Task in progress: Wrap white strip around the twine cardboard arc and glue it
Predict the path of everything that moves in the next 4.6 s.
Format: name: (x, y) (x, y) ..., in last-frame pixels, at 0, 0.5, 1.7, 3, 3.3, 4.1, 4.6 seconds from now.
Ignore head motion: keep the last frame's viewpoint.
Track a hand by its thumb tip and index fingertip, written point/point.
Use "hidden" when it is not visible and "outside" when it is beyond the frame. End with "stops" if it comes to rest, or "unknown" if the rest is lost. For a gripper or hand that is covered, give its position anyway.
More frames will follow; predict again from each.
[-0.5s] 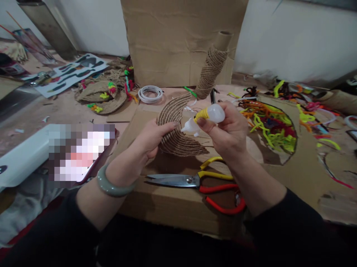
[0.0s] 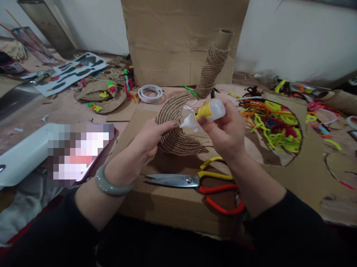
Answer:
right hand: (199, 117)/(203, 106) (194, 120)/(202, 105) (194, 117)/(202, 105) (193, 117)/(200, 104) (195, 118)/(202, 102) (194, 114)/(202, 109) (194, 114)/(205, 113)

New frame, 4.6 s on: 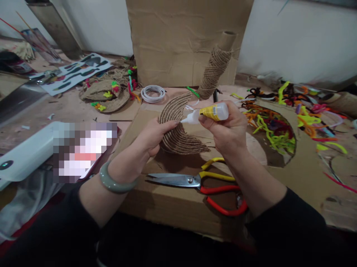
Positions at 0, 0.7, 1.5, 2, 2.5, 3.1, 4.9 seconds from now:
twine-covered cardboard arc: (171, 134) (172, 135) (171, 133) (171, 133) (172, 136) (174, 148) (174, 148)
glue bottle with yellow label: (211, 113) (208, 117) (207, 115) (214, 107) (212, 107) (182, 124) (162, 127)
white glue nozzle cap: (191, 118) (190, 119) (189, 121) (194, 117) (194, 115) (179, 116) (174, 118)
scissors with red and yellow handles: (196, 182) (196, 182) (196, 182) (196, 182) (196, 182) (196, 182) (353, 171)
left hand: (181, 122)/(181, 120) (181, 124)/(181, 119) (180, 122)/(180, 119) (175, 121)/(171, 111) (174, 122)/(167, 102) (183, 123)/(183, 112) (179, 118)/(182, 119)
right hand: (196, 114)/(207, 114) (192, 122)/(200, 115) (192, 122)/(200, 113) (207, 110)/(213, 98) (211, 105)/(208, 108) (188, 113)/(186, 131) (302, 172)/(292, 162)

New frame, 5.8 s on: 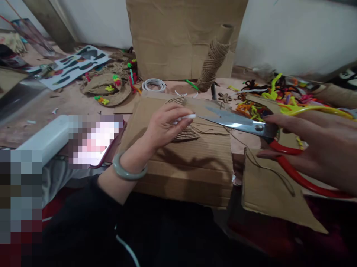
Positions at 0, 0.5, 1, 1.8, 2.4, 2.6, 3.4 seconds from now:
white glue nozzle cap: (189, 117) (192, 120) (190, 117) (187, 111) (182, 107) (183, 109) (189, 112)
scissors with red and yellow handles: hidden hidden (257, 134) (242, 137) (240, 138) (242, 136) (248, 138)
left hand: (193, 120)/(195, 117) (195, 123)/(197, 121) (194, 119)/(195, 118) (192, 114)/(192, 113) (185, 109)/(187, 106) (190, 112)/(190, 110) (190, 116)/(190, 112)

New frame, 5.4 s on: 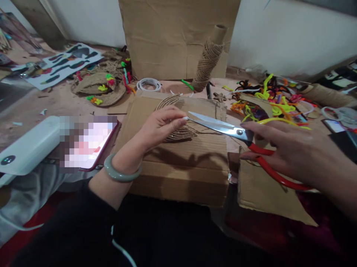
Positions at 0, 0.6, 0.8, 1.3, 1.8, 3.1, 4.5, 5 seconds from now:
glue bottle with yellow label: hidden (170, 124) (170, 131) (171, 136) (171, 139) (175, 124) (181, 121) (185, 117)
white glue nozzle cap: (184, 119) (174, 115) (178, 122) (180, 128) (181, 133) (170, 108) (179, 103) (180, 98)
scissors with red and yellow handles: (244, 135) (233, 136) (242, 134) (246, 136) (250, 138) (199, 163) stops
left hand: (190, 121)/(188, 124) (182, 106)/(180, 112) (186, 113)/(183, 119) (190, 120)/(187, 128) (193, 127)/(187, 134) (173, 99)/(174, 102) (179, 110)/(179, 106) (176, 100)/(177, 105)
right hand: (243, 151)/(242, 126) (225, 152)/(224, 130) (240, 152)/(236, 126) unknown

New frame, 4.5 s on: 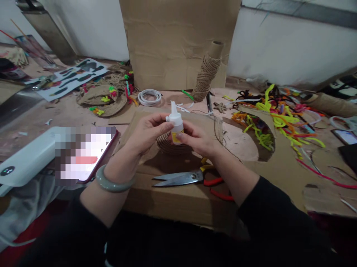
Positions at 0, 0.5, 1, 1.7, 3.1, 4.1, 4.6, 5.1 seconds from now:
left hand: (174, 124)/(176, 118) (171, 114)/(173, 117) (169, 124)/(167, 123) (170, 125)/(171, 127) (171, 117)/(173, 113) (182, 128)/(183, 115) (178, 124)/(180, 117) (180, 127)/(183, 124)
right hand: (173, 135)/(167, 128) (180, 127)/(172, 121) (180, 128)/(173, 126) (177, 125)/(172, 124) (175, 132)/(173, 128) (166, 139)/(173, 125) (182, 124)/(180, 122) (181, 121)/(181, 126)

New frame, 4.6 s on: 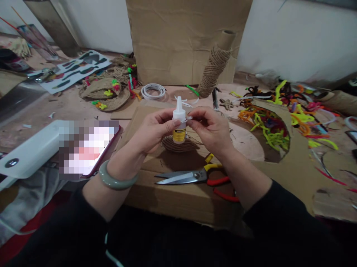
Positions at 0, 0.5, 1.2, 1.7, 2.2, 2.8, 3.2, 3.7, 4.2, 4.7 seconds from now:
glue bottle with yellow label: (179, 133) (180, 136) (178, 131) (179, 128) (179, 128) (178, 128) (179, 127) stops
white glue nozzle cap: (179, 113) (180, 116) (176, 111) (179, 113) (179, 110) (174, 112) (176, 111) (168, 103) (163, 99) (162, 102)
left hand: (183, 121)/(186, 113) (186, 124)/(188, 120) (180, 116)/(181, 112) (186, 127)/(181, 107) (178, 114)/(179, 108) (178, 114)/(180, 107) (179, 115)/(179, 110) (173, 107)/(172, 102) (162, 98)/(166, 102) (157, 98)/(165, 105)
right hand: (187, 121)/(186, 118) (187, 117)/(186, 122) (189, 114)/(184, 121) (174, 132)/(176, 126) (174, 134)/(173, 126) (173, 134)/(177, 129) (174, 134)/(175, 127) (173, 137)/(176, 130) (174, 135)/(175, 128) (174, 134)/(175, 127)

